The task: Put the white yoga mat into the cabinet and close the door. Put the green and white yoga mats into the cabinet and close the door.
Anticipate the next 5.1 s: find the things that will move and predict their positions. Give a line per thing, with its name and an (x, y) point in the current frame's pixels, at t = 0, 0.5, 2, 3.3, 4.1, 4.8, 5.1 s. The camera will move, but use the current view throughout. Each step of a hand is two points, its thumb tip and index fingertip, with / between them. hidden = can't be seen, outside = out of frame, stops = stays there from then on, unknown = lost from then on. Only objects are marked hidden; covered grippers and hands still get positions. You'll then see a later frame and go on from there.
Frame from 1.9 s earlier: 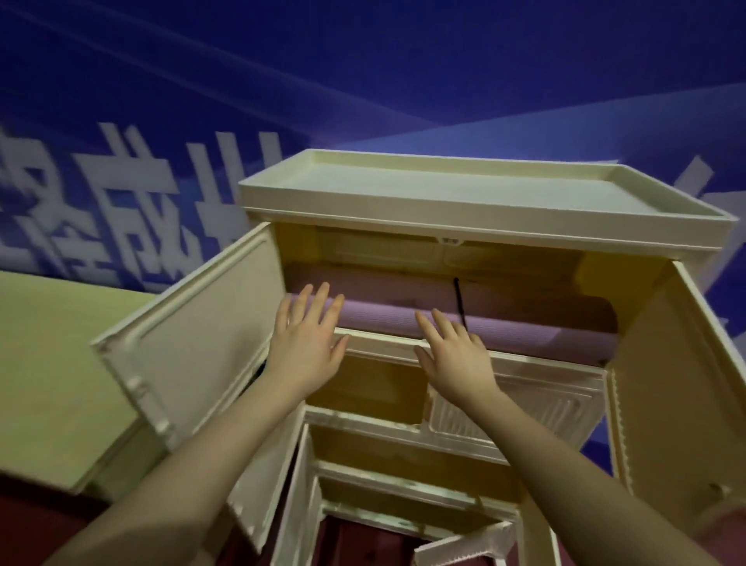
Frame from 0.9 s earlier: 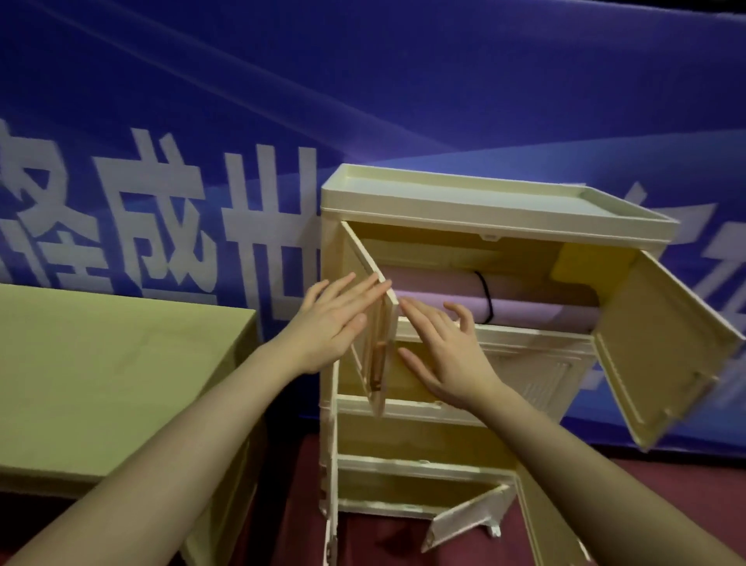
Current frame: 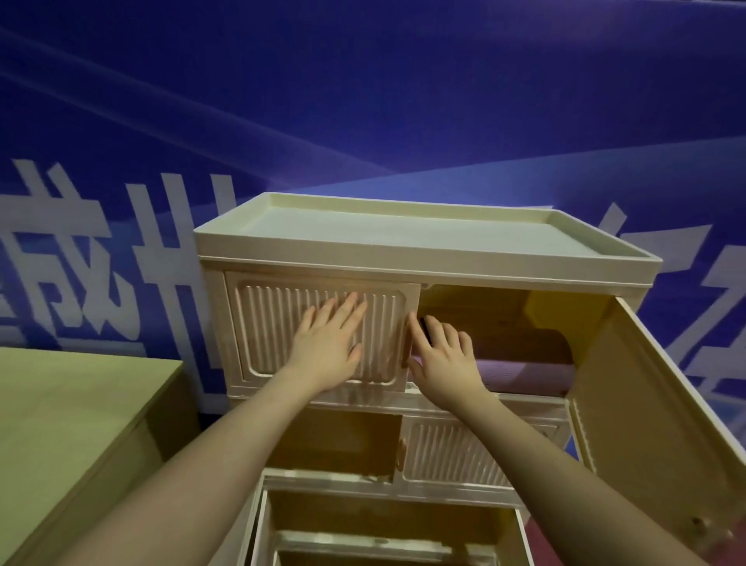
cream ribbed cabinet door: (659, 420) (659, 420) (518, 353) (584, 398) stops
left hand: (362, 337)/(364, 292) (395, 366)/(390, 301) (447, 337)/(443, 290) outside unknown
right hand: (408, 351)/(415, 308) (475, 393)/(470, 335) (498, 365)/(483, 326) outside unknown

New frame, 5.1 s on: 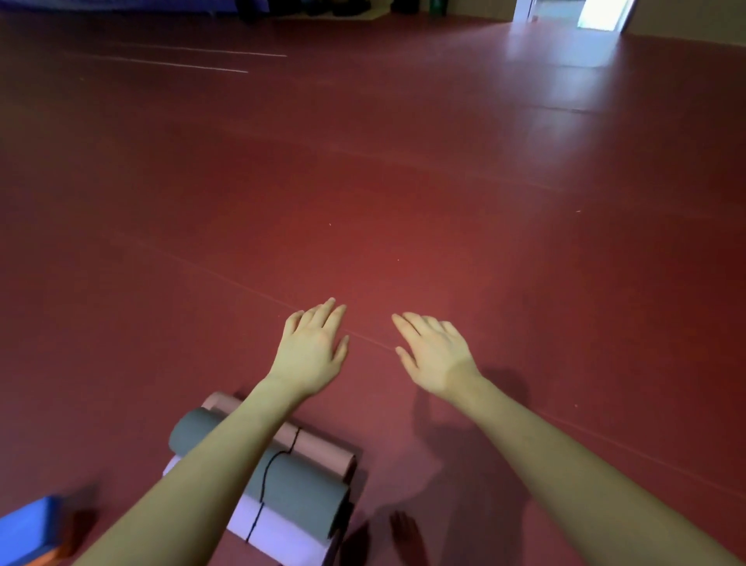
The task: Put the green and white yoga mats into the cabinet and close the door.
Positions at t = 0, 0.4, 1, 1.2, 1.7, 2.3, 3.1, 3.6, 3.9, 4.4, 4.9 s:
rolled grey-green yoga mat: (261, 473) (261, 473) (261, 473) (261, 473) (261, 473) (253, 465) (249, 448) (237, 447) (301, 564) outside hidden
left hand: (346, 340)/(337, 322) (234, 333)/(245, 315) (185, 416)/(213, 386) (202, 421)/(224, 395) (222, 418)/(243, 404) (243, 487)/(276, 445) (222, 471)/(262, 436) (187, 481)/(251, 449) outside unknown
right hand: (399, 347)/(397, 317) (290, 354)/(300, 325) (243, 431)/(260, 398) (248, 446)/(265, 413) (242, 453)/(266, 435) (261, 496)/(291, 456) (235, 504)/(281, 472) (182, 558)/(262, 537) outside unknown

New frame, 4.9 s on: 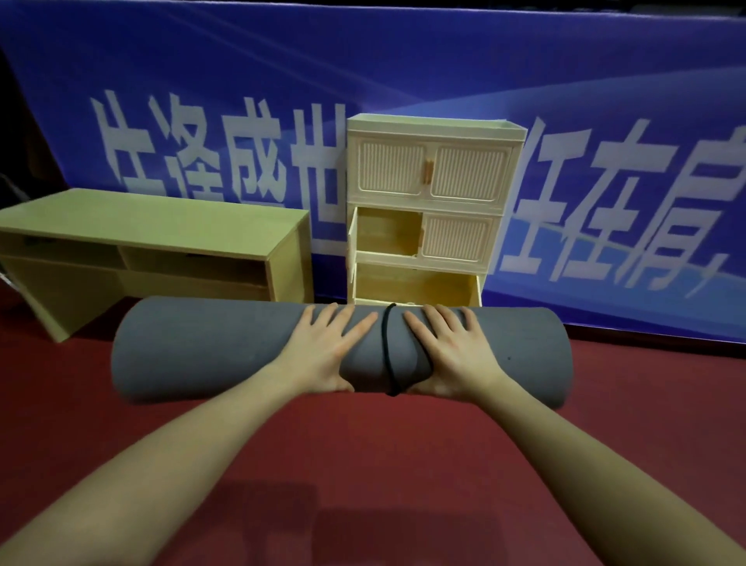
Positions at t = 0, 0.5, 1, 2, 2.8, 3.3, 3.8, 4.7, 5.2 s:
rolled grey-green yoga mat: (346, 350) (410, 257) (438, 223) (443, 258) (414, 260) (413, 265) (408, 269) (401, 268) (407, 265)
left hand: (360, 383)/(375, 303) (416, 275)/(430, 227) (435, 236)/(453, 203) (434, 260)/(456, 238) (400, 257)/(423, 241) (425, 235)/(418, 224) (422, 237)/(421, 227) (394, 265)/(414, 254) (397, 260)/(416, 249)
right hand: (404, 398)/(414, 321) (450, 274)/(453, 232) (460, 239)/(476, 214) (455, 262)/(476, 249) (416, 262)/(437, 251) (415, 266)/(436, 255) (408, 270)/(431, 263) (417, 237)/(426, 230) (427, 238)/(434, 233)

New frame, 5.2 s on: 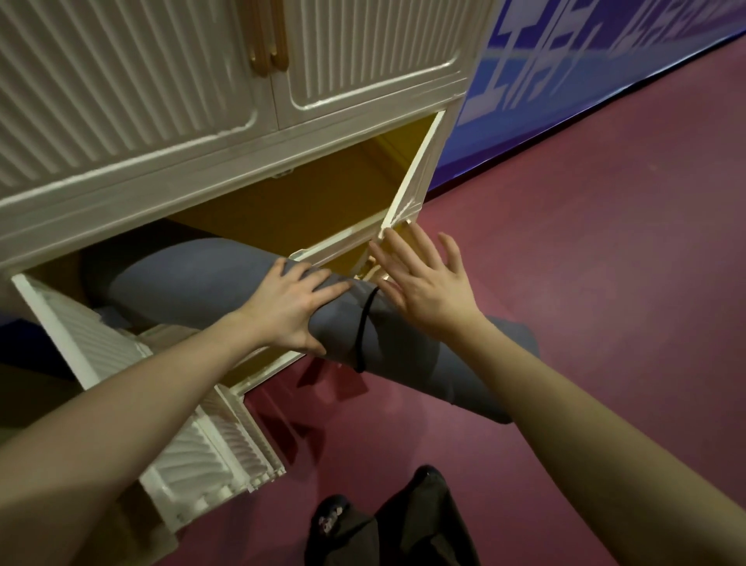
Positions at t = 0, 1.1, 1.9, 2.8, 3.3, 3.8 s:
rolled grey-green yoga mat: (317, 313) (325, 266) (314, 257) (328, 275) (330, 262) (336, 258)
cream ribbed cabinet door: (410, 193) (502, 199) stops
left hand: (320, 358)/(336, 284) (342, 295)/(328, 237) (337, 277)/(323, 226) (337, 285)/(325, 257) (341, 284)/(341, 239) (337, 277)/(343, 232)
right hand: (384, 276)/(380, 241) (415, 303)/(416, 237) (400, 275)/(400, 231) (395, 287)/(407, 243) (400, 274)/(405, 229) (398, 272)/(407, 224)

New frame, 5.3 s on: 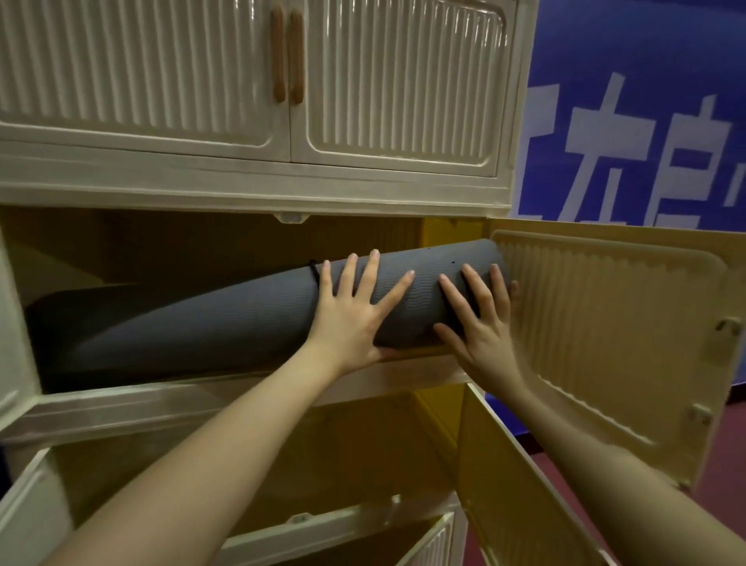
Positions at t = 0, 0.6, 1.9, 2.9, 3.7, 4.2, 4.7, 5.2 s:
rolled grey-green yoga mat: (291, 321) (301, 309) (292, 316) (283, 319) (274, 324) (266, 329) (280, 334) (280, 334)
left hand: (397, 353)/(404, 269) (389, 336)/(403, 269) (332, 331)/(316, 293) (301, 346)/(283, 313) (236, 333)/(216, 302) (229, 339)/(207, 303) (234, 371)/(203, 329) (237, 381)/(204, 338)
right hand: (435, 314)/(446, 274) (426, 302)/(432, 268) (408, 336)/(418, 308) (344, 353)/(357, 319) (300, 351)/(309, 315) (291, 363)/(305, 321) (359, 354)/(375, 318) (361, 365)/(373, 330)

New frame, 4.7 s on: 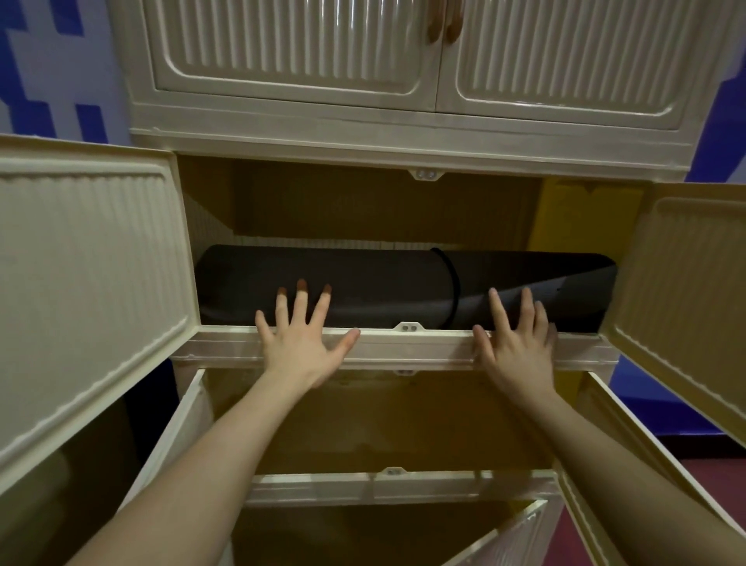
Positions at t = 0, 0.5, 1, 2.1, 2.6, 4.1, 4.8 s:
cream ribbed cabinet door: (87, 280) (87, 280) (87, 280) outside (272, 293) (285, 230) (285, 230)
cream ribbed cabinet door: (688, 298) (688, 298) (688, 298) (688, 298) (688, 298) (672, 334) (547, 322)
left hand: (355, 325)/(326, 283) (356, 336)/(327, 291) (340, 334)/(322, 291) outside (303, 369)/(303, 297) outside (551, 170)/(503, 164)
right hand: (476, 325)/(494, 290) (478, 336)/(489, 302) (469, 338)/(478, 300) (88, 462)/(97, 340) (350, 408)/(351, 328) outside (617, 168)/(546, 181)

